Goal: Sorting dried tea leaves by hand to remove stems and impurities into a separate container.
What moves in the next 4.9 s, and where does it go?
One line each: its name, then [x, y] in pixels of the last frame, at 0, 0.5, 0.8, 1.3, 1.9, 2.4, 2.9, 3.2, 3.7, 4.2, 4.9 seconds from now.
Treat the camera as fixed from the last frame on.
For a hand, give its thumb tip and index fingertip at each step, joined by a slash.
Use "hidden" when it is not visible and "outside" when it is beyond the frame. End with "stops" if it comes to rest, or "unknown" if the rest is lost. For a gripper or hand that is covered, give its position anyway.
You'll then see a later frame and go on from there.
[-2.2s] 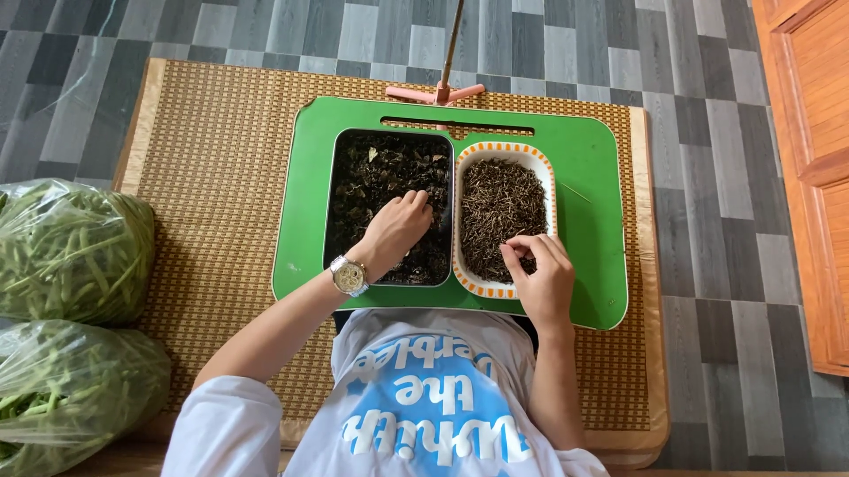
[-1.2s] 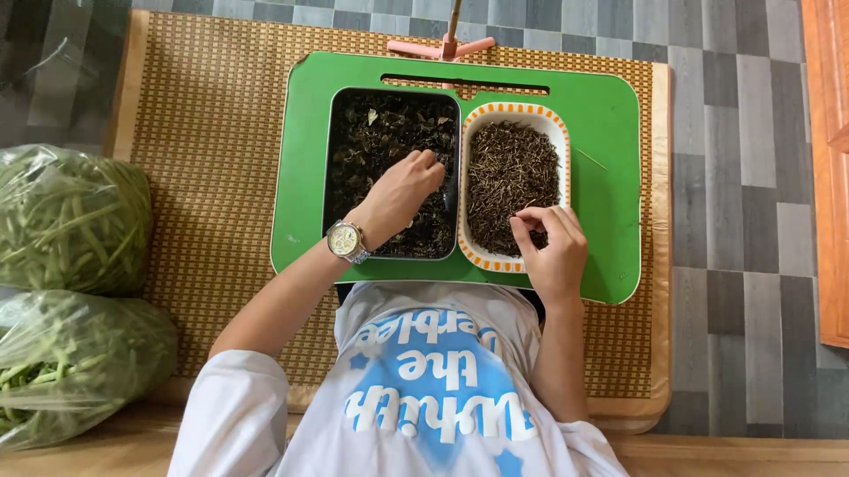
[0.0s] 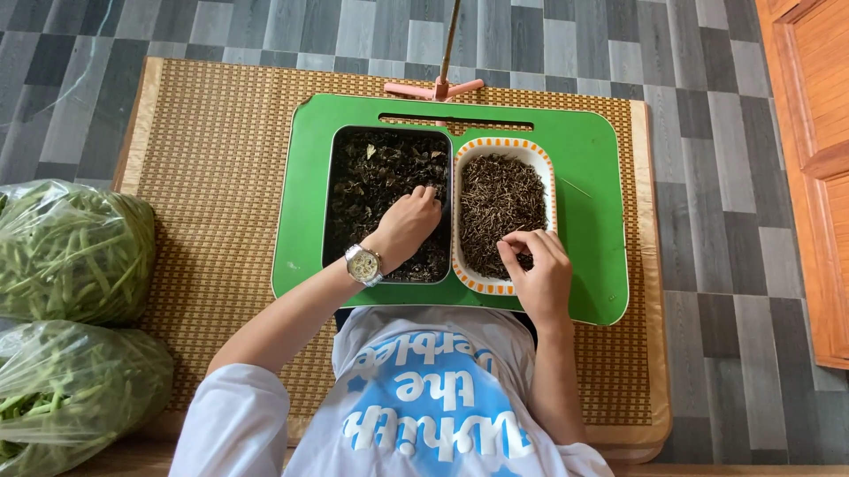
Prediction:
left hand: [410, 220]/[427, 210] [408, 219]/[425, 207] [391, 216]/[408, 211] [409, 222]/[409, 223] [419, 224]/[414, 229] [424, 227]/[416, 227] [422, 228]/[415, 227] [415, 225]/[411, 225] [427, 221]/[421, 219] [394, 263]/[389, 251] [392, 251]/[395, 256]
right hand: [497, 242]/[503, 243] [496, 242]/[503, 242] [486, 240]/[490, 239] [415, 224]/[419, 223] [421, 224]/[424, 226] [421, 226]/[425, 230] [421, 226]/[427, 230] [428, 223]/[432, 227] [430, 222]/[438, 222] [515, 231]/[515, 231] [503, 239]/[506, 240]

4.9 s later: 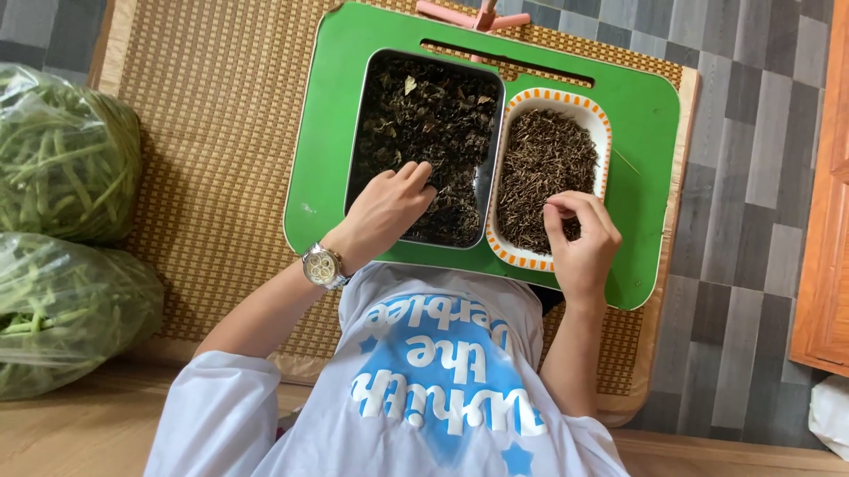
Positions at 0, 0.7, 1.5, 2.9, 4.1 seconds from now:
left hand: [413, 193]/[418, 200] [409, 194]/[415, 200] [413, 197]/[419, 202] [437, 201]/[431, 198] [409, 212]/[400, 147]
right hand: [547, 201]/[548, 203] [546, 202]/[547, 204] [547, 202]/[547, 205] [437, 192]/[447, 195] [430, 219]/[430, 152]

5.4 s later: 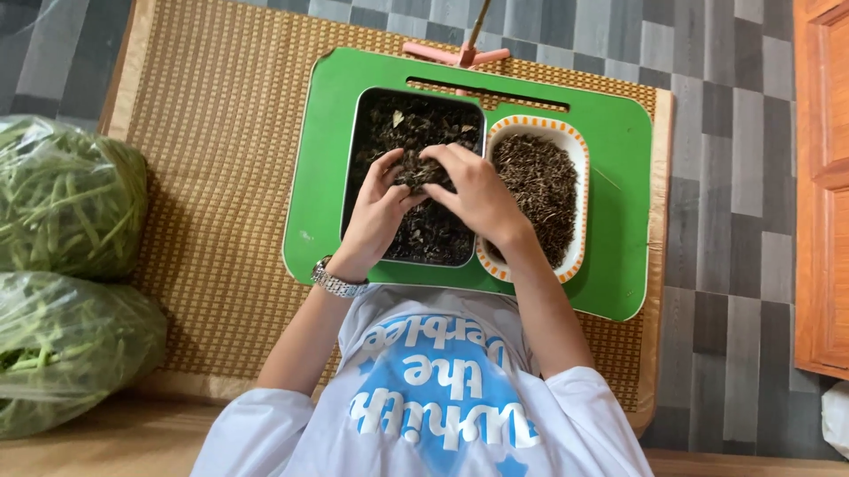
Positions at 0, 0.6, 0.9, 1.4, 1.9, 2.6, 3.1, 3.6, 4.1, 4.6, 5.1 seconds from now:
clump of dried tea leaves: [418, 172] [408, 178] [398, 166] hidden hidden hidden hidden hidden hidden hidden hidden
thin tea stem: hidden hidden hidden [436, 195] hidden hidden hidden hidden hidden [549, 225] hidden
left hand: [405, 189]/[400, 150] [399, 191]/[392, 150] [394, 177]/[397, 133] [401, 205]/[398, 196] [398, 224]/[395, 221] [394, 222]/[394, 220] [386, 216]/[389, 217] [394, 218]/[389, 215] [396, 223]/[397, 217] [407, 219]/[403, 224] [408, 222]/[403, 219]
right hand: [429, 189]/[421, 153] [439, 186]/[439, 178] [448, 187]/[449, 183] [447, 203]/[445, 201] [423, 208]/[426, 205] [427, 210]/[430, 209] [426, 213]/[431, 211] [425, 213]/[432, 212] [498, 222]/[495, 224] [561, 232]/[558, 228] [569, 264]/[588, 266]

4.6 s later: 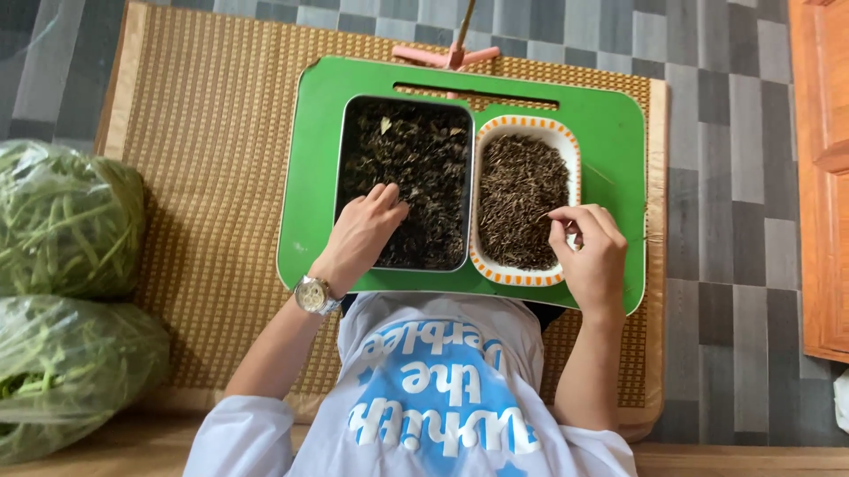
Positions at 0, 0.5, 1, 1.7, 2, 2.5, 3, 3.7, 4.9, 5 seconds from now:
left hand: [400, 215]/[395, 220] [401, 218]/[396, 215] [410, 219]/[397, 221] [398, 215]/[390, 215] [403, 215]/[391, 215] [404, 217]/[392, 219] [399, 216]/[390, 217] [419, 206]/[415, 205] [427, 214]/[428, 212] [426, 214]/[427, 213]
right hand: [557, 222]/[553, 218] [561, 257]/[581, 258] [561, 316]/[588, 305] [610, 298]/[641, 283] [616, 321]/[655, 303] [629, 448]/[742, 415] unknown

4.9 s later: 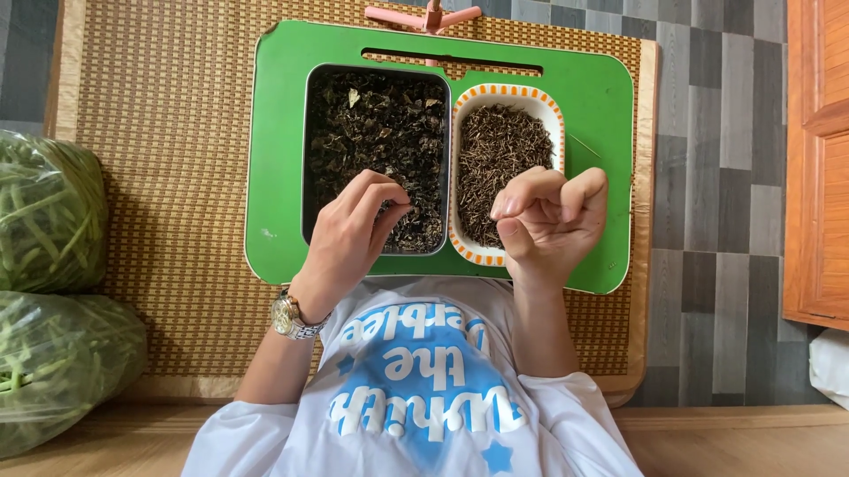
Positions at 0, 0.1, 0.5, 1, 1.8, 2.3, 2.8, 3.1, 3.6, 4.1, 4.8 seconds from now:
left hand: [406, 200]/[406, 199] [405, 201]/[406, 200] [403, 201]/[404, 200] [403, 201]/[401, 201] [396, 208]/[394, 196] [387, 201]/[382, 202] [392, 212]/[385, 211] [396, 214]/[390, 206] [411, 222]/[405, 214] [415, 335]/[441, 309] [326, 231]/[314, 235]
right hand: [498, 217]/[567, 216] [497, 214]/[568, 219] [498, 212]/[567, 225] [487, 226]/[560, 231] [668, 201]/[640, 205] [759, 266]/[744, 258] [745, 288]/[719, 273] [464, 226]/[467, 224] [404, 217]/[414, 219] [518, 200]/[522, 195] [517, 193]/[525, 191]

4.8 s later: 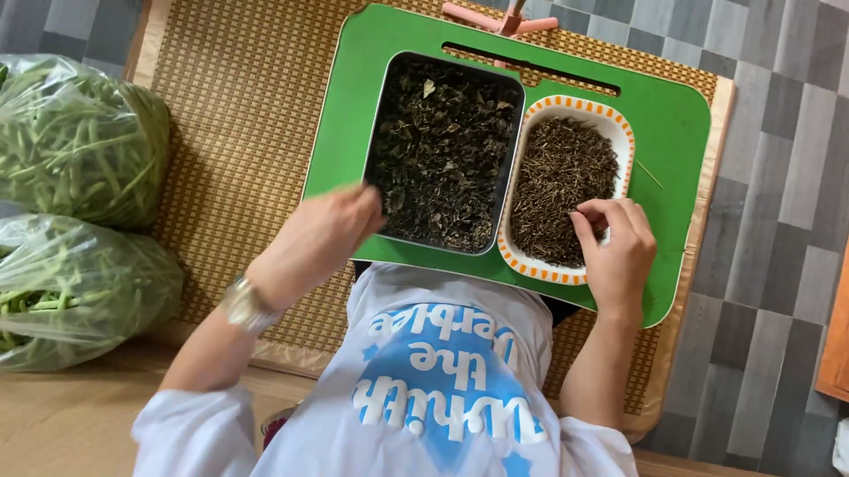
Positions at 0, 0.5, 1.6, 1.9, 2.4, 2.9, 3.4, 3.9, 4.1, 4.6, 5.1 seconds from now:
left hand: [377, 217]/[365, 218] [422, 159]/[418, 138] [411, 184]/[412, 173] [422, 189]/[424, 179] [418, 183]/[424, 186] [405, 182]/[422, 185] [427, 184]/[432, 184] [433, 195]/[445, 183] [445, 191]/[445, 186] [436, 160]/[437, 146] [444, 169]/[451, 139]
right hand: [572, 212]/[580, 212] [580, 217]/[582, 220] [560, 226]/[579, 231] [562, 222]/[573, 228] [567, 221]/[567, 217] [564, 225]/[563, 221] [561, 227]/[562, 222] [555, 227]/[557, 222] stops

